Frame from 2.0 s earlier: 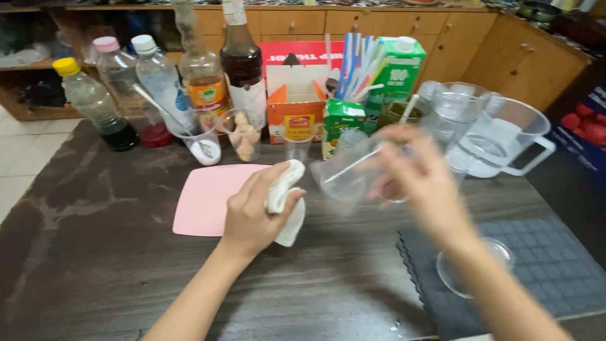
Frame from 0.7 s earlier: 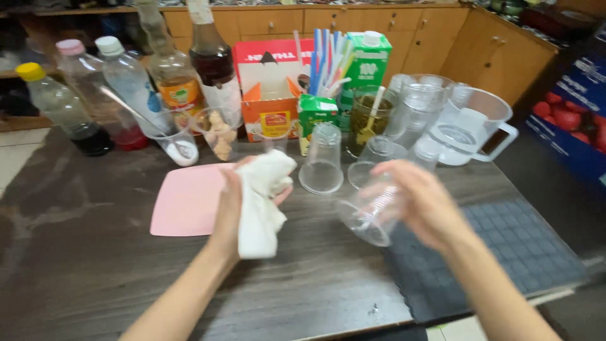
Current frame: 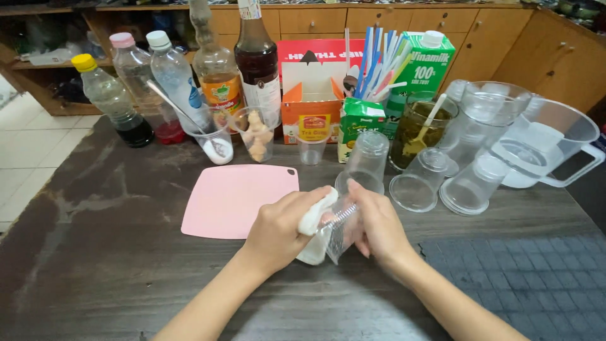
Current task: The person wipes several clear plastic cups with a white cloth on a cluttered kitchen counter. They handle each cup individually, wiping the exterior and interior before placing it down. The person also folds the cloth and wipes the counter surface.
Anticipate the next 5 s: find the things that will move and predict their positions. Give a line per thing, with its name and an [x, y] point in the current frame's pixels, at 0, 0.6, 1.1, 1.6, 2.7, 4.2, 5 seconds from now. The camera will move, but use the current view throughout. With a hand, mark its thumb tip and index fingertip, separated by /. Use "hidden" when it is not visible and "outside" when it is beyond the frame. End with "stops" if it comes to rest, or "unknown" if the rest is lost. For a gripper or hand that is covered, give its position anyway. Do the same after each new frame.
white cloth: [317, 223] [322, 219] [314, 239] [319, 224] [314, 256] [345, 236] [337, 261]
clear plastic cup: [342, 227] [346, 234] [337, 228] [337, 229] [353, 208] [345, 224] [347, 228]
left hand: [328, 211]/[332, 190] [328, 211]/[344, 203] [334, 213]/[334, 196] [324, 216]/[334, 195] [330, 207]/[326, 211] [336, 241]/[367, 222] [359, 264]/[377, 220]
right hand: [353, 180]/[341, 212] [346, 188]/[335, 216] [361, 195]/[339, 203] [362, 190]/[340, 211] [384, 166]/[360, 177] [359, 179]/[342, 211] [376, 186]/[350, 206]

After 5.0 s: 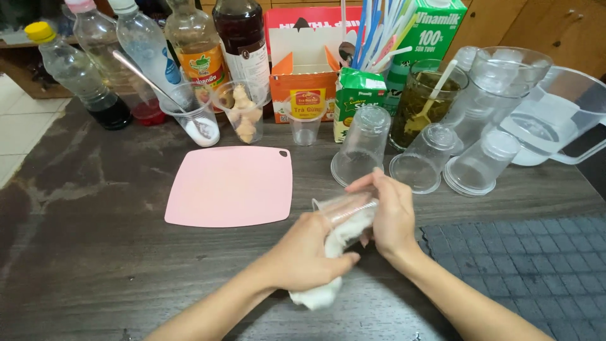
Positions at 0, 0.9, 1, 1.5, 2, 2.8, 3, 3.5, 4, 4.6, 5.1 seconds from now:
white cloth: [333, 254] [354, 231] [344, 249] [344, 268] [335, 227] [324, 269] [316, 259] [329, 261] [317, 265] [298, 241] [329, 214]
clear plastic cup: [345, 218] [353, 209] [354, 212] [357, 229] [341, 208] [357, 243] [347, 232] [341, 227] [348, 230] [353, 202] [332, 222]
left hand: [358, 256]/[378, 208] [339, 249]/[381, 192] [349, 260]/[384, 194] [384, 275]/[395, 216] [331, 241]/[369, 193] [349, 281]/[375, 243] [346, 270]/[353, 247] [351, 260]/[380, 210] [347, 257]/[376, 209] [309, 237]/[318, 173] [323, 225]/[329, 174]
right hand: [375, 170]/[347, 192] [390, 157]/[367, 180] [405, 159]/[367, 181] [405, 194]/[364, 185] [403, 169]/[345, 147] [399, 211]/[350, 227] [397, 210]/[337, 192] [361, 186]/[340, 199] [377, 203]/[346, 198] [375, 159]/[342, 163] [342, 174]/[330, 228]

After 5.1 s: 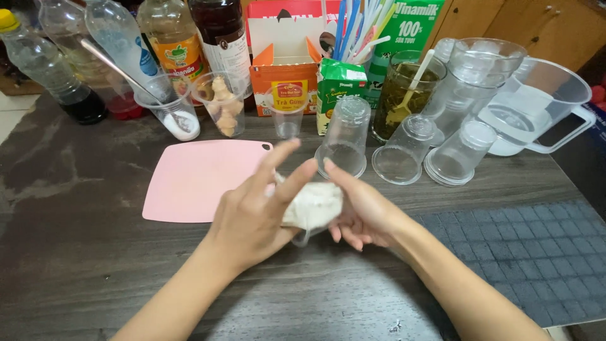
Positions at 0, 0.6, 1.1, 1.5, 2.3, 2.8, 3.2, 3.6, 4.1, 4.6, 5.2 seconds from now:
white cloth: [311, 205] [294, 215] [315, 212] [266, 185] [217, 183] [223, 183] [232, 187] [245, 198] [249, 198] [252, 199] [229, 179]
dark grey checked cloth: [509, 267] [509, 267] [509, 267] [509, 267] [509, 267] [509, 267] [509, 267] [464, 274] [605, 278] [460, 298] [482, 256]
clear plastic cup: [315, 213] [310, 205] [303, 179] [292, 193] [322, 139] [539, 116] [470, 148] stops
left hand: [307, 216]/[309, 163] [315, 204]/[281, 136] [320, 227]/[315, 180] [263, 178]/[251, 147] [196, 134]/[241, 137] [202, 136]/[252, 138] [213, 141]/[272, 157] [239, 151]/[284, 160] [240, 148]/[288, 164] [246, 150]/[292, 164] [217, 135]/[264, 144]
right hand: [325, 164]/[314, 219] [341, 172]/[318, 186] [336, 168]/[296, 177] [311, 173]/[281, 228] [344, 164]/[356, 116] [534, 124]/[593, 92] [471, 185]/[491, 143] [362, 295]/[363, 247] [485, 260]/[484, 227] [321, 305]/[332, 248] [529, 250]/[526, 239]

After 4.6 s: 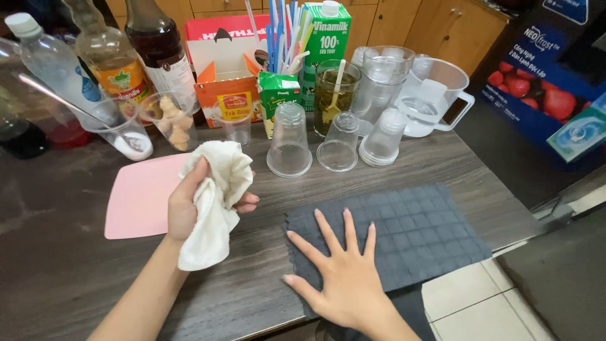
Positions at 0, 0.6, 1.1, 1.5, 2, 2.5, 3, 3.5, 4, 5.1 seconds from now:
white cloth: [214, 201] [190, 187] [203, 184] [247, 207] [269, 219] [260, 174] [261, 216] [227, 233] [241, 247] [249, 255]
dark grey checked cloth: [388, 246] [402, 214] [428, 220] [430, 227] stops
left hand: [202, 159]/[246, 166] [174, 149]/[219, 152] [175, 148]/[219, 141] [211, 156]/[248, 149] [262, 214]/[235, 204] [199, 161]/[198, 162] outside [109, 200]/[112, 185] [141, 222]/[148, 212] [148, 228]/[148, 230]
right hand: [287, 280]/[290, 231] [436, 204]/[434, 197] [381, 213]/[388, 182] [292, 200]/[293, 173] [259, 166]/[275, 190] [318, 123]/[303, 122] [396, 113]/[396, 94] [313, 172]/[308, 164] [301, 191]/[301, 181] [246, 253]/[254, 248]

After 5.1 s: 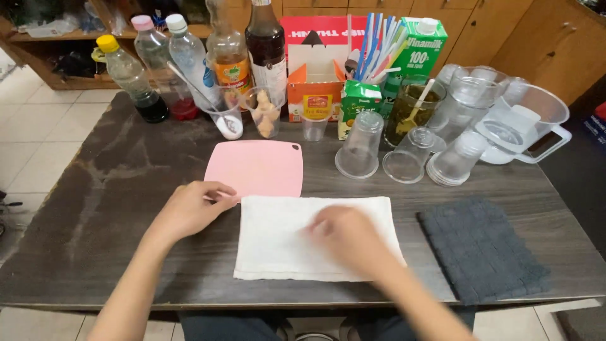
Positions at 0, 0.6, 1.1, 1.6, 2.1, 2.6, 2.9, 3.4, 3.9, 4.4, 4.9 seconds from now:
white cloth: [312, 239] [344, 233] [360, 237] [359, 239] [359, 234] [362, 236] [367, 242] [366, 241] [327, 183] [220, 277] [151, 174]
left hand: [241, 198]/[238, 199] [284, 180]/[280, 172] [345, 187]/[339, 179] [372, 195]/[351, 200] [385, 195]/[377, 192] [383, 194]/[382, 186] [383, 195]/[383, 191] [335, 211]/[330, 199] [274, 227]/[283, 221] [166, 223]/[166, 214] [98, 198]/[109, 192]
right hand: [311, 237]/[317, 234] [302, 243]/[305, 239] [401, 235]/[418, 231] [382, 252]/[398, 245] [385, 238]/[394, 239] [395, 239]/[401, 236] [400, 251]/[412, 245] [378, 211]/[376, 195] [382, 230]/[367, 223] [252, 225]/[260, 221] [177, 206]/[172, 199]

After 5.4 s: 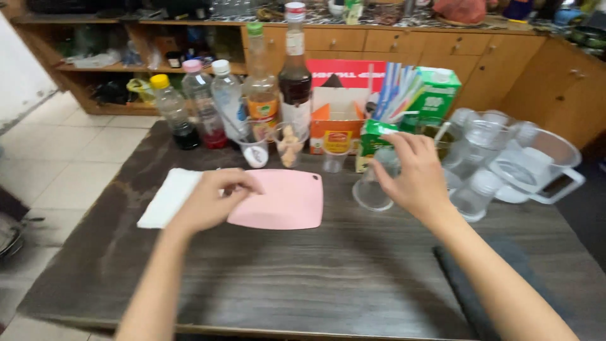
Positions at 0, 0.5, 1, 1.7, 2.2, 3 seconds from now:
stack of tall clear plastic cups: [378, 180] [386, 179] [375, 201] [374, 205] [385, 201] [486, 81]
left hand: [247, 195]/[260, 192] [344, 188]/[358, 187] [378, 199]/[382, 175] [375, 207]/[379, 179] [362, 180]/[365, 167] [431, 70]/[447, 49]
right hand: [372, 163]/[379, 142] [386, 179]/[394, 144] [373, 201]/[380, 167] [368, 208]/[376, 176] [386, 193]/[400, 169] [494, 65]/[525, 38]

